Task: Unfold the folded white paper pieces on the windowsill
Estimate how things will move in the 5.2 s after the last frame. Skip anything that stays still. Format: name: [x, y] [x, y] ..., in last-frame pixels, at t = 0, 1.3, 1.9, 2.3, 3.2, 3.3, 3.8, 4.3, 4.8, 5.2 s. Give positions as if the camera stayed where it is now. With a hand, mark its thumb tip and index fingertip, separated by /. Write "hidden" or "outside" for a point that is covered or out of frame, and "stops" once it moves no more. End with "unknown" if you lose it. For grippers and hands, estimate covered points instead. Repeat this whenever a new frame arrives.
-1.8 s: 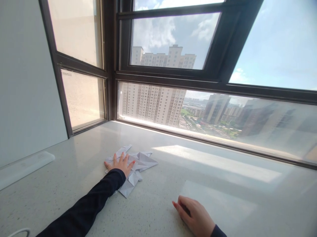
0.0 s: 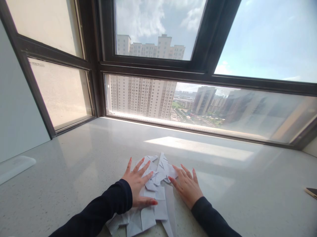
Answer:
white folded paper heart: [173, 172] [176, 164] [166, 186] [172, 175] [169, 177] [165, 178] [165, 176] [163, 174] [164, 175] [166, 176]
white folded paper heart: hidden [150, 162] [157, 179] [152, 170] [154, 176] [154, 178] [162, 174] [161, 172] [163, 173] [165, 175]
pile of folded white papers: [147, 208] [146, 217] stops
left hand: [158, 203]/[155, 175] [143, 159]/[143, 159] [155, 174]/[157, 174] [155, 172]/[165, 169] [151, 163]/[162, 169] [153, 166]/[165, 171] [162, 181]/[168, 178] [163, 180]/[167, 174] [166, 191]/[168, 187] [168, 192]/[168, 197]
right hand: [170, 178]/[171, 168] [183, 168]/[182, 170] [164, 188]/[160, 189] [170, 182]/[167, 181] [167, 180]/[165, 179] [164, 182]/[162, 180] [164, 182]/[169, 175] [166, 179]/[172, 167] [166, 181]/[168, 185] [165, 183]/[166, 189]

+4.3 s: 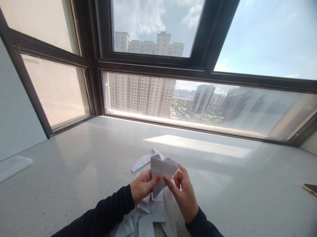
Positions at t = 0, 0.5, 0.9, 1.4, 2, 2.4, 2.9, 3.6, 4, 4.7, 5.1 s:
white folded paper heart: [162, 172] [163, 173] [166, 174] [186, 163] [182, 163] [181, 164] [177, 165] [169, 171] [169, 171] [164, 179] [163, 180]
white folded paper heart: [160, 170] [162, 172] [165, 173] [186, 163] [182, 163] [181, 164] [177, 165] [169, 171] [169, 171] [164, 179] [163, 180]
white folded paper heart: hidden hidden hidden hidden [158, 193] [158, 202] [153, 186] [152, 193] [151, 182] [156, 178] [159, 178]
pile of folded white papers: [145, 215] [145, 215] [145, 215] [145, 215] [139, 174] [141, 209] stops
left hand: [162, 179]/[166, 173] [166, 189]/[167, 185] [167, 190]/[168, 195] [172, 210]/[174, 179] [156, 214]/[169, 191] [152, 202]/[161, 199] [152, 176]/[155, 178] [152, 178]/[150, 167] [151, 171]/[149, 155] [153, 172]/[155, 158] [157, 175]/[157, 159]
right hand: [166, 178]/[171, 165] [165, 179]/[167, 184] [165, 182]/[165, 187] [185, 165]/[189, 177] [181, 166]/[185, 177] [181, 167]/[183, 177] [177, 169]/[176, 173] [169, 174]/[167, 176] [170, 175]/[165, 173] [163, 182]/[162, 186] [165, 184]/[163, 182]

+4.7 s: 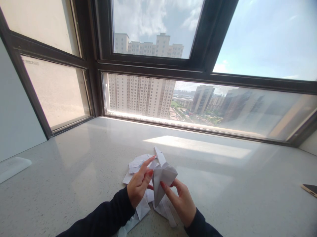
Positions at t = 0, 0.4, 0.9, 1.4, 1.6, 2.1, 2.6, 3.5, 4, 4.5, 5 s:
white folded paper heart: [163, 180] [163, 181] [164, 176] [162, 179] [160, 182] [160, 180] [171, 173] [187, 166] [192, 163] stops
white folded paper heart: [163, 180] [163, 181] [164, 176] [162, 179] [160, 182] [160, 180] [171, 173] [187, 166] [192, 163] stops
white folded paper heart: [156, 179] [159, 179] [161, 176] [160, 179] [159, 182] [159, 180] [170, 173] [186, 167] [191, 165] stops
left hand: [152, 173]/[155, 159] [157, 176]/[157, 160] [156, 178]/[155, 159] [158, 183]/[156, 165] [160, 185]/[162, 178] [159, 183]/[159, 173] [162, 183]/[161, 196] [163, 199]/[155, 205] [150, 171]/[145, 180] [146, 175]/[146, 168] [146, 172]/[146, 165]
right hand: [163, 183]/[162, 187] [165, 185]/[163, 183] [170, 181]/[168, 184] [171, 180]/[170, 183] [169, 186]/[168, 189] [170, 185]/[169, 190] [168, 181]/[168, 184] unknown

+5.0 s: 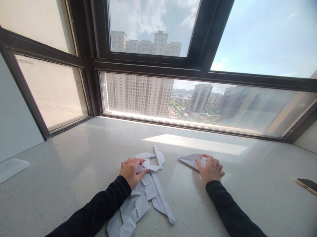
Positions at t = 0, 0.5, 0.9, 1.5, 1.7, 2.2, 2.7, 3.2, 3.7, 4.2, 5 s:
white origami bird: [148, 168] [154, 163] [164, 165] [166, 165] [167, 164] [166, 164] [165, 164] [165, 164] [162, 165] [152, 179] [160, 166]
white origami bird: [121, 225] [121, 225] [121, 225] [121, 225] [121, 225] [121, 225] [121, 225] [142, 219] [147, 211] [146, 193] [150, 165]
white folded paper square: [130, 209] [130, 209] [130, 209] [130, 209] [130, 209] [130, 209] [126, 210] hidden hidden hidden [144, 197]
pile of folded white papers: [141, 196] [141, 196] [141, 196] [141, 196] [141, 196] [141, 196] [140, 190] [127, 172] stops
left hand: [145, 171]/[146, 163] [146, 174]/[151, 170] [148, 176]/[155, 175] [138, 166]/[143, 165] [143, 187]/[147, 180] [145, 193]/[141, 187] [136, 214]/[138, 190] [137, 228]/[146, 199] [154, 215]/[150, 198] [158, 190]/[155, 163] [153, 170]/[158, 169]
right hand: [199, 159]/[203, 156] [181, 164]/[180, 159] [169, 170]/[168, 174] [171, 170]/[171, 174] [171, 170]/[170, 173] [170, 170]/[170, 174] [170, 170]/[170, 175] [170, 170]/[170, 175] [168, 172]/[167, 179] [156, 188]/[155, 193] [164, 174]/[164, 176]

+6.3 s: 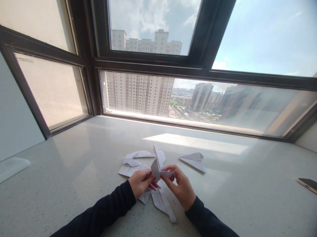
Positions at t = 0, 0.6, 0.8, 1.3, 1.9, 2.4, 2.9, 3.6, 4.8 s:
white origami bird: [131, 161] [131, 161] [131, 161] [131, 161] [131, 161] [131, 161] [132, 162] [143, 153] [159, 167]
left hand: [159, 178]/[160, 179] [159, 178]/[161, 179] [160, 178]/[161, 179] [159, 178]/[161, 180] [161, 180]/[161, 181] [157, 173]/[158, 176] [130, 161]/[126, 153] [142, 155]/[143, 157] [161, 182]/[161, 173]
right hand: [163, 177]/[164, 173] [163, 175]/[167, 161] [163, 175]/[165, 165] [162, 176]/[164, 177] [162, 176]/[165, 179] [162, 177]/[166, 180] [163, 176]/[166, 180] [163, 176]/[166, 179] [163, 174]/[166, 176]

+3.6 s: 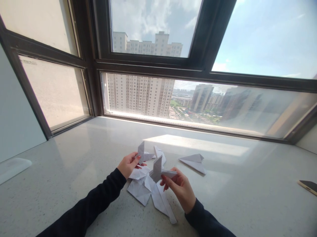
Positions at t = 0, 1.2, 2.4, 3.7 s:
white origami bird: [160, 171] [161, 170] [158, 177] [195, 178]
white origami bird: [160, 172] [161, 171] [158, 178] [195, 179]
white origami bird: [144, 154] [160, 168] [158, 176] [195, 178]
left hand: [142, 156]/[143, 158] [162, 183]/[162, 174] [157, 182]/[157, 170] [160, 184]/[151, 196]
right hand: [164, 177]/[167, 180] [164, 175]/[166, 177] [164, 181]/[163, 183] [199, 178]/[206, 181]

